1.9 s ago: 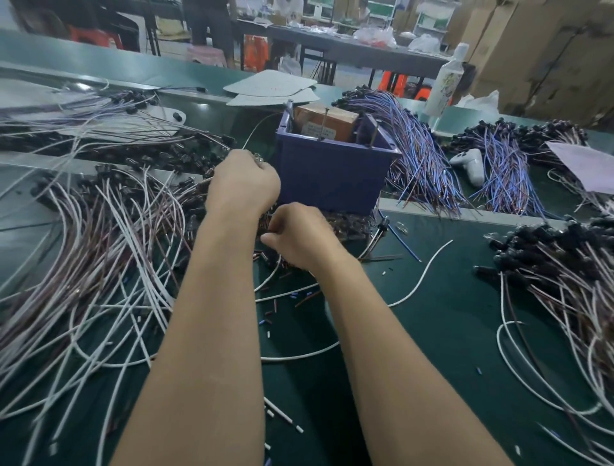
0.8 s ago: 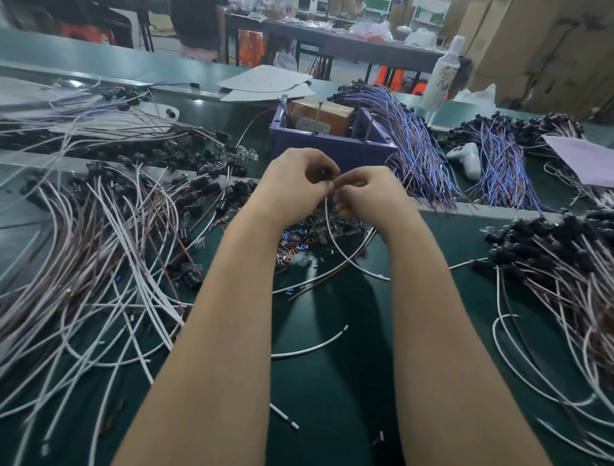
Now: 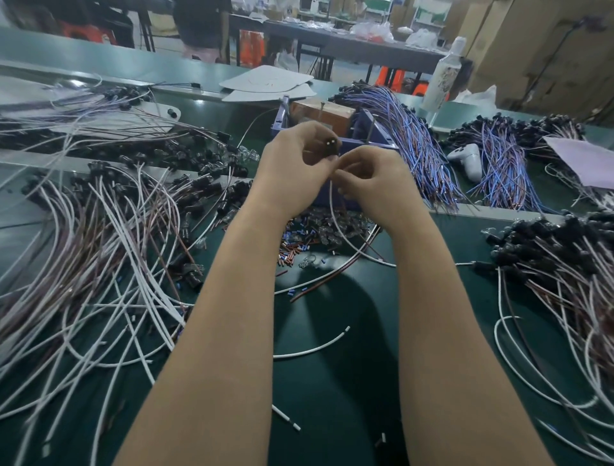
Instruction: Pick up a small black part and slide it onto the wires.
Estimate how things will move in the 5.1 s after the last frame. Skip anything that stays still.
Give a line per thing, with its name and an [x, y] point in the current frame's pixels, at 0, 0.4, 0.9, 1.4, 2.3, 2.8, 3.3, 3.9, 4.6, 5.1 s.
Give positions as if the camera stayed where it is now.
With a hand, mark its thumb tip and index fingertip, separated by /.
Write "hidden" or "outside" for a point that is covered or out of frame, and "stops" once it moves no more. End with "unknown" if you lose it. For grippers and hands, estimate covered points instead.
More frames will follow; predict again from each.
white and brown wire pair with black socket: [334, 216] [340, 205] [334, 202] [323, 207] [333, 202] [326, 217] [342, 204] [277, 190] [291, 216] [283, 220]
left hand: [333, 160]/[338, 149] [343, 164]/[356, 149] [343, 170]/[358, 155] [329, 148]/[326, 135] [329, 155]/[335, 161] [344, 145]/[342, 133] [348, 159]/[357, 137] [266, 50]/[275, 58] [330, 170]/[331, 159] [327, 157]/[333, 144]
right hand: [328, 171]/[330, 170] [344, 162]/[342, 166] [344, 167]/[347, 172] [339, 139]/[329, 130] [339, 133]/[348, 126] [362, 137]/[347, 140] [352, 151]/[343, 145] [339, 190]/[331, 194] [321, 213]/[331, 208] [345, 138]/[335, 127]

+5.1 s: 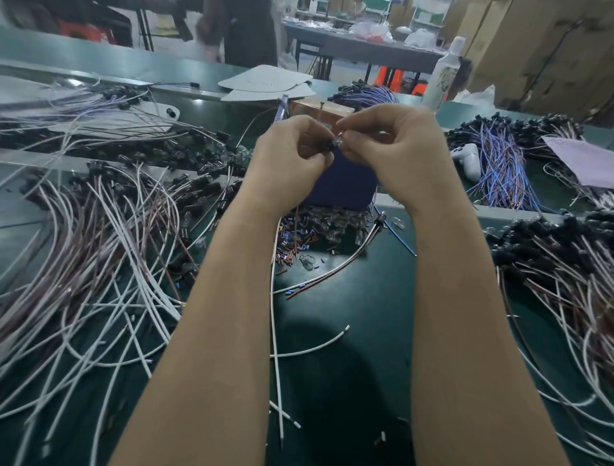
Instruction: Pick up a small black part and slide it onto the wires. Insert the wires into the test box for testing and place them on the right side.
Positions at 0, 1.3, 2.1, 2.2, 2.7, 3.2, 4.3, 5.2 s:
white and brown wire pair with black socket: [285, 219] [340, 147] [337, 180] [351, 170] [314, 238] [322, 264] [320, 292] [331, 293]
left hand: [328, 156]/[334, 143] [341, 153]/[338, 156] [338, 182]/[319, 178] [348, 170]/[331, 215] [323, 183]/[338, 199] [324, 216]/[330, 231] [303, 186]/[312, 198] [316, 185]/[325, 205]
right hand: [346, 137]/[337, 127] [347, 144]/[346, 137] [351, 163]/[353, 172] [374, 151]/[372, 164] [337, 160]/[328, 188] [325, 184]/[322, 202] [347, 175]/[337, 178] [374, 161]/[370, 164]

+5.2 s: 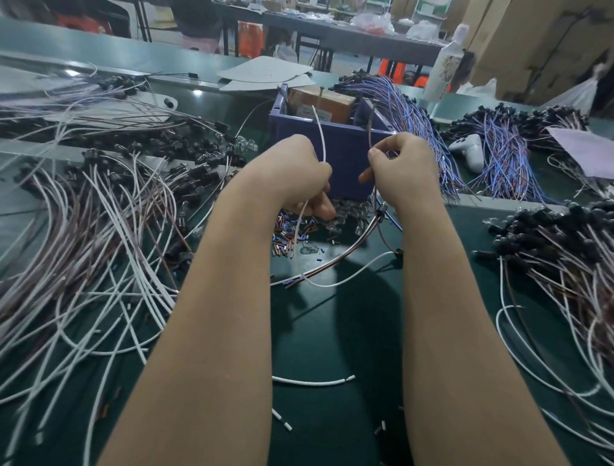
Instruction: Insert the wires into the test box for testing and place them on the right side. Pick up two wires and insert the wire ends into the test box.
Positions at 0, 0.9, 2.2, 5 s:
white and brown wire pair with black socket: [331, 282] [324, 281] [321, 280] [262, 238]
left hand: [316, 171]/[325, 191] [318, 175]/[327, 197] [335, 167]/[334, 189] [251, 133]/[250, 146]
right hand: [375, 147]/[371, 150] [368, 147]/[370, 134] [357, 146]/[355, 145] [276, 164]/[260, 165]

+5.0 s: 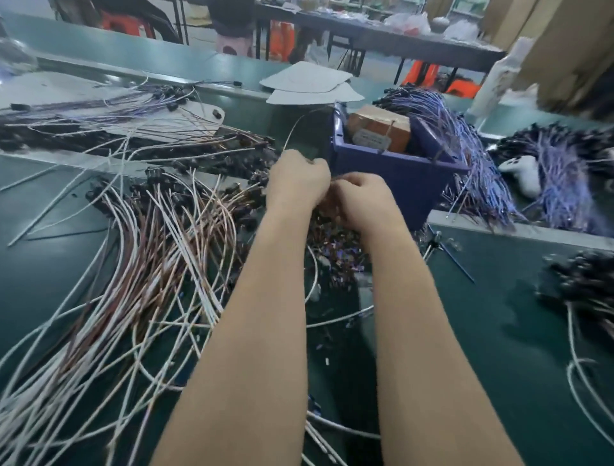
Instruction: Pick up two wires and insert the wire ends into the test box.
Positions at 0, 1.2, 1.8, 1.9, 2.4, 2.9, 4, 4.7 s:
white and brown wire pair with black socket: [427, 252] [423, 292] [419, 203] [394, 215] [424, 302] [424, 238] [400, 290] [389, 294]
left hand: [311, 158]/[306, 169] [418, 216]/[413, 210] [348, 150]/[373, 164] [322, 151]/[342, 156] [392, 230]/[401, 261] [343, 159]/[360, 171] [399, 188]/[402, 192] [388, 182]/[397, 195]
right hand: [335, 192]/[319, 192] [424, 198]/[418, 195] [440, 200]/[437, 196] [412, 234]/[410, 234] [390, 199]/[391, 230] [402, 215]/[399, 233] [391, 193]/[380, 220] [403, 199]/[394, 217]

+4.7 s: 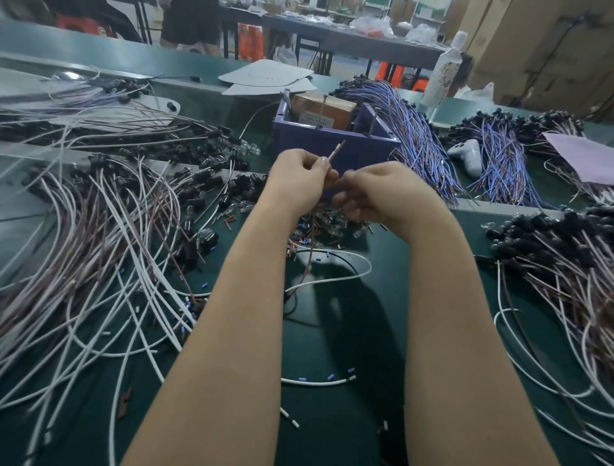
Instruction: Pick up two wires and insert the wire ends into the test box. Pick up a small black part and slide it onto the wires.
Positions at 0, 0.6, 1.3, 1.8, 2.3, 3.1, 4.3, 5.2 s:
white and brown wire pair with black socket: [315, 250] [318, 253] [316, 236] [322, 233] [335, 229] [361, 231] [364, 252] [320, 159]
left hand: [324, 157]/[333, 168] [344, 168]/[346, 183] [305, 143]/[310, 140] [330, 156]/[334, 161] [296, 146]/[299, 153] [311, 152]/[315, 160] [310, 102]/[284, 75] [328, 161]/[339, 177]
right hand: [340, 173]/[332, 189] [352, 163]/[347, 168] [297, 181]/[294, 190] [322, 171]/[313, 184] [348, 170]/[338, 173] [374, 167]/[366, 142] [364, 212]/[376, 219] [356, 155]/[350, 178]

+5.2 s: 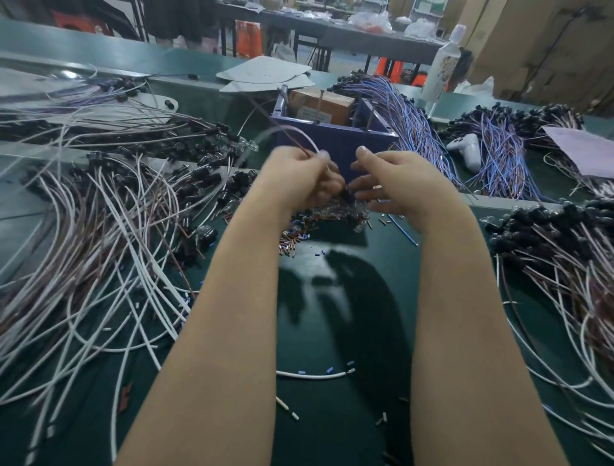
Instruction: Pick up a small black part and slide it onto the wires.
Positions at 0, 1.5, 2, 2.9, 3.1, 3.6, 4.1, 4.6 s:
white and brown wire pair with black socket: [317, 154] [320, 155] [325, 139] [332, 141] [330, 136] [325, 122] [328, 131] [334, 133]
left hand: [325, 155]/[336, 171] [308, 145]/[306, 163] [336, 146]/[341, 132] [344, 154]/[355, 140] [341, 145]/[348, 131] [315, 134]/[326, 121] [322, 138]/[326, 143] [333, 141]/[335, 133]
right hand: [353, 150]/[348, 173] [339, 140]/[336, 142] [345, 150]/[332, 133] [346, 156]/[344, 160] [339, 150]/[332, 156] [328, 129]/[325, 118] [326, 132]/[329, 124] [335, 133]/[352, 122]

